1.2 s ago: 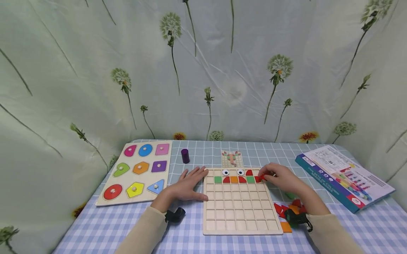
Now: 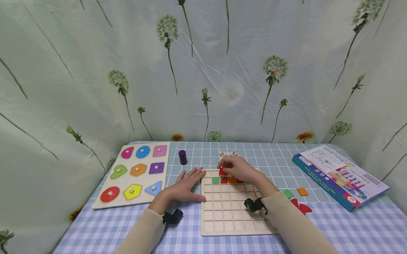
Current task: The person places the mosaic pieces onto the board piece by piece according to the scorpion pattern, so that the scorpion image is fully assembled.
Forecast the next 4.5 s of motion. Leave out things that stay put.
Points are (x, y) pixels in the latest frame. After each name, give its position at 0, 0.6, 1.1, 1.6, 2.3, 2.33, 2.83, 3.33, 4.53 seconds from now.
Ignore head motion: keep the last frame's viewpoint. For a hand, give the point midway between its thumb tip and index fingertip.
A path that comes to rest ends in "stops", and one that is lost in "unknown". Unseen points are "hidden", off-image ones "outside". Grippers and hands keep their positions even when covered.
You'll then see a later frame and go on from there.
right hand: (219, 170) (212, 170) (211, 171) (212, 173) (216, 172) (217, 173) (237, 177) (256, 189) (271, 204)

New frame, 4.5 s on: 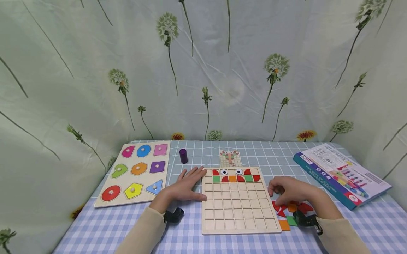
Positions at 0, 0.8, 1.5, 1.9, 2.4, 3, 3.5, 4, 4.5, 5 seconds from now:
red quarter-circle tile: (276, 207) (275, 206) (275, 205) (276, 206) (265, 191) (253, 182) (236, 175) (220, 176) (211, 176) (209, 178)
right hand: (272, 203) (272, 206) (273, 207) (273, 204) (261, 191) (249, 181) (234, 174) (217, 174) (207, 174) (205, 177)

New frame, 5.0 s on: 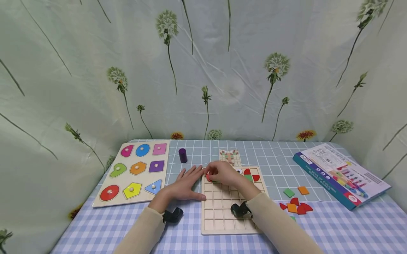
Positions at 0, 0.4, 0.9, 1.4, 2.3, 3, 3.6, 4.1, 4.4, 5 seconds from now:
green square tile: (289, 193) (289, 193) (289, 193) (289, 193) (289, 193) (289, 193) (289, 193) (289, 193) (289, 191) (282, 187)
right hand: (204, 176) (205, 178) (206, 178) (209, 175) (240, 181) (259, 184) (273, 189) (285, 194) (286, 195) (279, 190)

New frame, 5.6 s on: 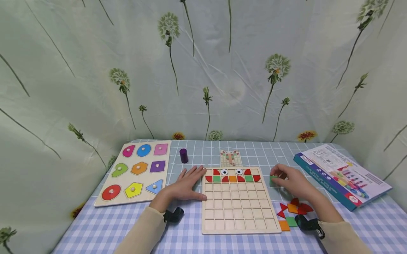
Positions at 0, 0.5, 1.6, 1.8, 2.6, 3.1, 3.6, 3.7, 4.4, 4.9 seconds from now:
green square tile: (273, 180) (257, 176) (228, 186) stops
right hand: (270, 180) (254, 178) (227, 187) (227, 187) (225, 188) (226, 190) (228, 194) (229, 193) (259, 198) (282, 218)

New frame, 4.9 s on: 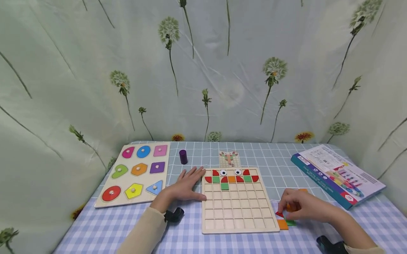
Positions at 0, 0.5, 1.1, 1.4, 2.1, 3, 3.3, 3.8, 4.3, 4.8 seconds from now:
orange square tile: (282, 224) (281, 221) (277, 206) (275, 196) (250, 180) (233, 186) stops
right hand: (280, 217) (279, 222) (275, 208) (273, 200) (249, 182) (232, 188) (233, 188) (233, 188) (234, 189) (243, 190)

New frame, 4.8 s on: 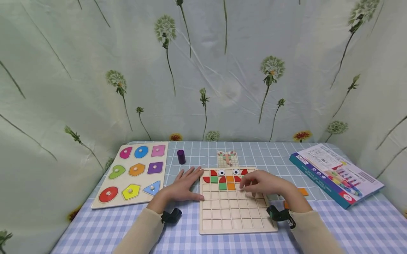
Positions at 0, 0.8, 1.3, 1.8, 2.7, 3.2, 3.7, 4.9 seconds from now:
green square tile: (290, 215) (290, 215) (290, 215) (288, 212) (281, 208) (280, 206) (276, 201) (246, 182)
right hand: (241, 191) (264, 192) (277, 206) (278, 209) (277, 209) (277, 209) (273, 204) (246, 186)

